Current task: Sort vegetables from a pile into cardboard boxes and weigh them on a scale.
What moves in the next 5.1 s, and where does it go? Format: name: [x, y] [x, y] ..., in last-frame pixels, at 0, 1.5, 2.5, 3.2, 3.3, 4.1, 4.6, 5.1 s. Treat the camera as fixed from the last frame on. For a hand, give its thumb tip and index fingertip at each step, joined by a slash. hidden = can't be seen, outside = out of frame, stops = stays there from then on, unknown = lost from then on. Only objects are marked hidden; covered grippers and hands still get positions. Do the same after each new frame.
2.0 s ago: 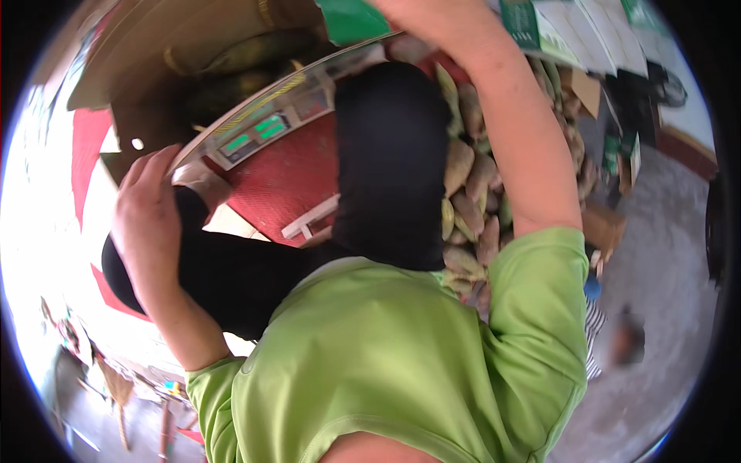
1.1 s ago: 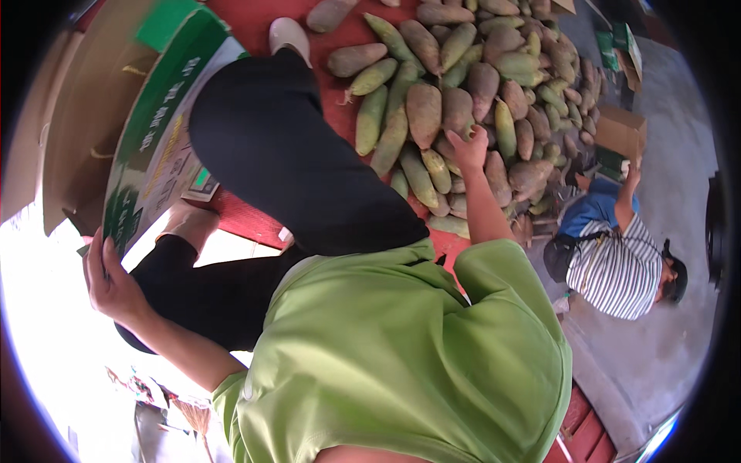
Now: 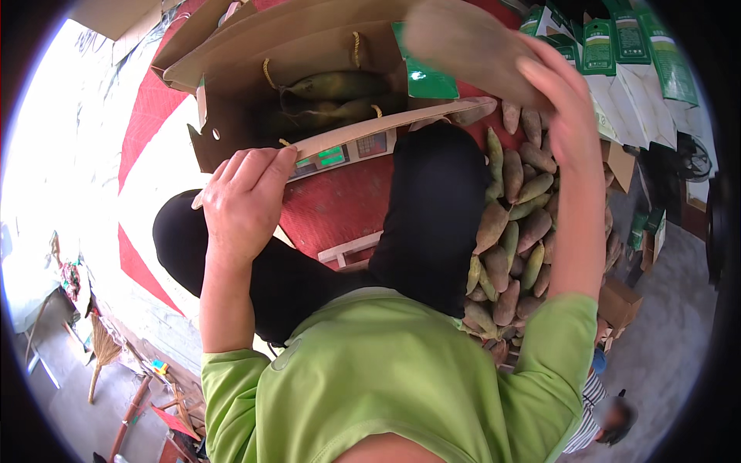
green and white cardboard gift box: [313, 93] [327, 84] [320, 77] stops
thick brownish radish: [469, 49] hidden hidden [405, 81] stops
pale green radish: [462, 173] [462, 173] [492, 192] [481, 44] [383, 43] hidden hidden hidden
left hand: [286, 170]/[291, 152] [224, 141]/[228, 124] [187, 127]/[196, 113] [221, 155]/[200, 103] [220, 150]/[201, 101] [193, 133]/[183, 104] [170, 127]/[168, 104] [234, 120]/[242, 93]
right hand: [529, 64]/[511, 38] [452, 189]/[453, 174] [524, 200]/[514, 200] [636, 90]/[605, 89] [517, 18]/[472, 26] [461, 259]/[464, 254] [459, 268]/[469, 255] [467, 276]/[480, 263]

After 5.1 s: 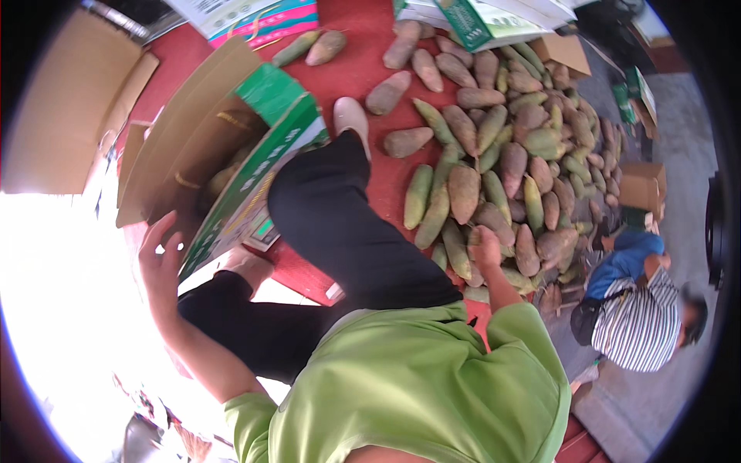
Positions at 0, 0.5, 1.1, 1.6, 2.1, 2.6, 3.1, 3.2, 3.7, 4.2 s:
stout olive-green radish: [476, 238] [510, 156] [127, 133] hidden hidden hidden hidden hidden hidden hidden
left hand: [176, 238]/[171, 215] [198, 253]/[155, 221] unknown
right hand: [472, 247]/[478, 227] [519, 170]/[534, 144] [143, 161]/[96, 123] [227, 126]/[221, 99] [440, 228]/[438, 224] [430, 238]/[429, 239] [422, 241]/[423, 240] [422, 241]/[423, 239] [427, 237]/[430, 234] [426, 232]/[439, 226]

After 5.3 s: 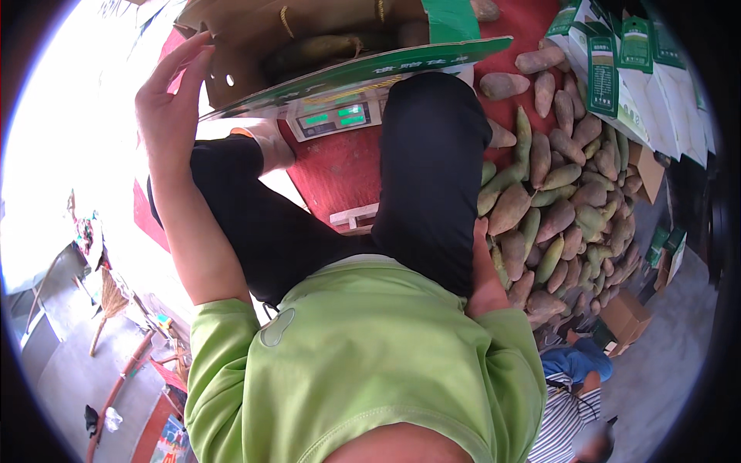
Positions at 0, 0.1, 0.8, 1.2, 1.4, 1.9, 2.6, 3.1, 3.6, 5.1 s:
green and white cardboard gift box: [330, 46] [330, 46] [328, 31] [329, 26] [330, 27] [160, 73] [202, 309] [234, 322] hidden hidden
left hand: [203, 54]/[203, 38] [202, 59]/[201, 41] [296, 106]/[285, 74] [296, 96]/[287, 90] [275, 89]/[269, 85] [122, 174]/[118, 176] [199, 354]/[197, 354] [171, 308]/[165, 300] [356, 119]/[368, 104] [331, 95]/[328, 92]
right hand: [463, 207]/[474, 211] [461, 206]/[477, 212] [525, 107]/[526, 110] outside outside outside [187, 275]/[188, 269] [164, 260]/[165, 250] outside unknown

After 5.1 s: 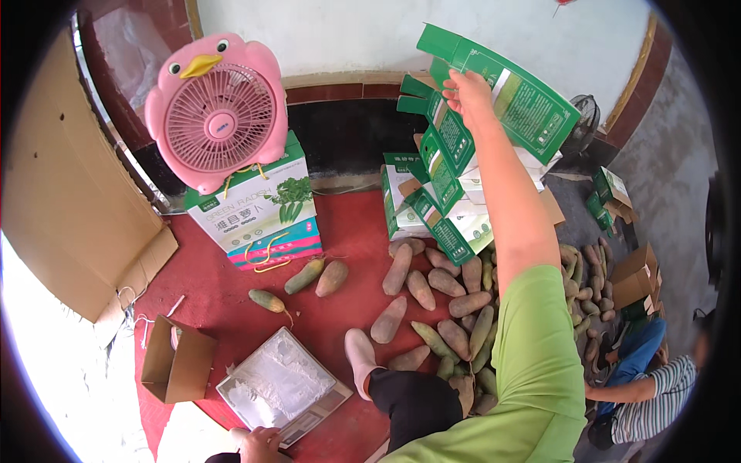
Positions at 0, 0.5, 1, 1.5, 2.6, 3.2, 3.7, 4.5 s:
green and white cardboard gift box: [509, 104] [502, 84] [255, 428] [240, 427] [271, 418] [264, 416] [259, 420] [244, 411]
brown-green radish: [491, 410] [491, 410] [491, 410] [491, 410] [491, 410] [485, 405] [485, 375] [238, 443]
left hand: [282, 439]/[279, 434] [272, 454]/[269, 446] outside/[193, 462] outside [245, 462]/[244, 452] outside/[244, 458] outside/[246, 455] outside/[252, 458]
right hand: [451, 72]/[459, 73] [608, 18]/[598, 26] [308, 346]/[329, 365] [290, 349]/[292, 353] [439, 424]/[441, 425] [487, 414]/[497, 389] [482, 384]/[500, 357] [264, 434]/[237, 416]

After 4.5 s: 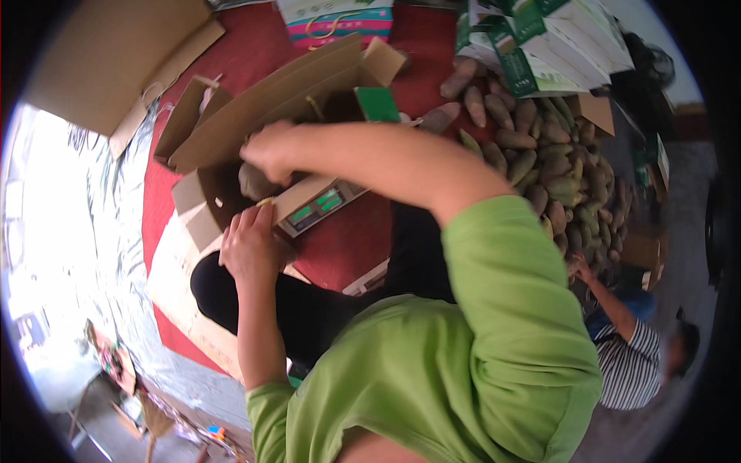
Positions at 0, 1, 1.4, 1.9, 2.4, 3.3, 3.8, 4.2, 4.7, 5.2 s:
green and white cardboard gift box: [284, 133] [298, 139] [296, 138] [299, 142] [294, 146] [291, 143] [301, 142] [301, 137] [301, 140] [289, 143]
green radish with long root: [468, 240] [468, 240] [468, 240] [468, 227] [488, 124] hidden hidden hidden hidden hidden
smooth green radish: [458, 210] [458, 210] [458, 210] [458, 210] [458, 210] [458, 210] [458, 210] [458, 210] [458, 206] [473, 173]
left hand: [267, 222]/[269, 206] [254, 220]/[257, 202] [250, 222]/[252, 204] [258, 225]/[260, 207] [270, 225]/[270, 209] [260, 220]/[263, 206] [256, 220]/[259, 202] [253, 225]/[260, 203] [260, 226]/[264, 206] [267, 223]/[267, 207]
right hand: [291, 179]/[264, 158] [478, 140]/[476, 124] [455, 249]/[467, 246] [452, 243]/[462, 240] [497, 146]/[506, 123] [339, 100]/[329, 79] [458, 230]/[459, 232] [430, 243]/[428, 246] [441, 231]/[440, 233] [486, 192]/[482, 192]

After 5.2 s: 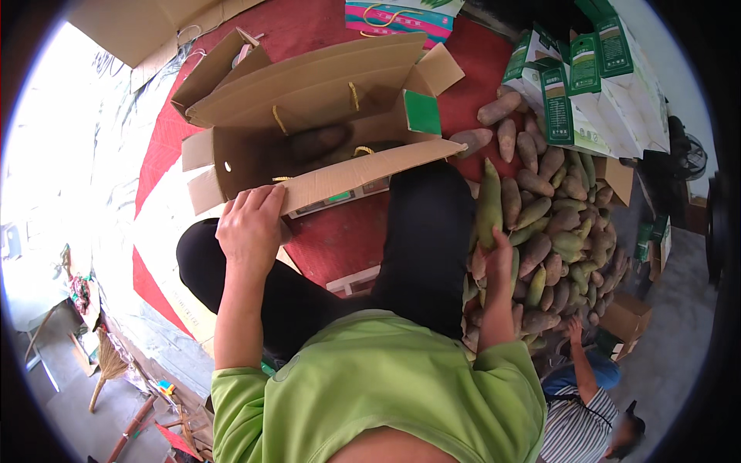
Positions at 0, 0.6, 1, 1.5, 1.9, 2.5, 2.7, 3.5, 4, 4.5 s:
green and white cardboard gift box: [318, 127] [318, 139] [313, 134] [324, 128] [331, 129] [335, 120] [326, 126] [320, 123] [334, 126] [325, 122]
smooth green radish: [489, 206] [395, 78] [353, 139] [353, 139] [353, 139] [353, 139] [353, 139] [353, 139] [353, 139] hidden
large fat brown radish: [479, 262] [479, 262] [479, 262] [479, 262] [484, 250] [486, 250] [489, 241] [311, 129] [336, 164] [336, 164]
left hand: [273, 206]/[278, 189] [275, 202]/[280, 187] [270, 200]/[276, 183] [259, 199]/[268, 180] [256, 197]/[263, 180] [261, 202]/[270, 184] [269, 206]/[275, 189] [267, 202]/[274, 186] [258, 197]/[264, 182] [251, 189]/[254, 177]
right hand: [495, 228]/[491, 225] [435, 89]/[439, 54] [346, 115]/[339, 96] [515, 221]/[520, 213] [471, 271]/[496, 264] [475, 254]/[487, 254] [486, 245]/[487, 246] [329, 132]/[326, 85] [511, 252]/[513, 249] [472, 295]/[475, 289]

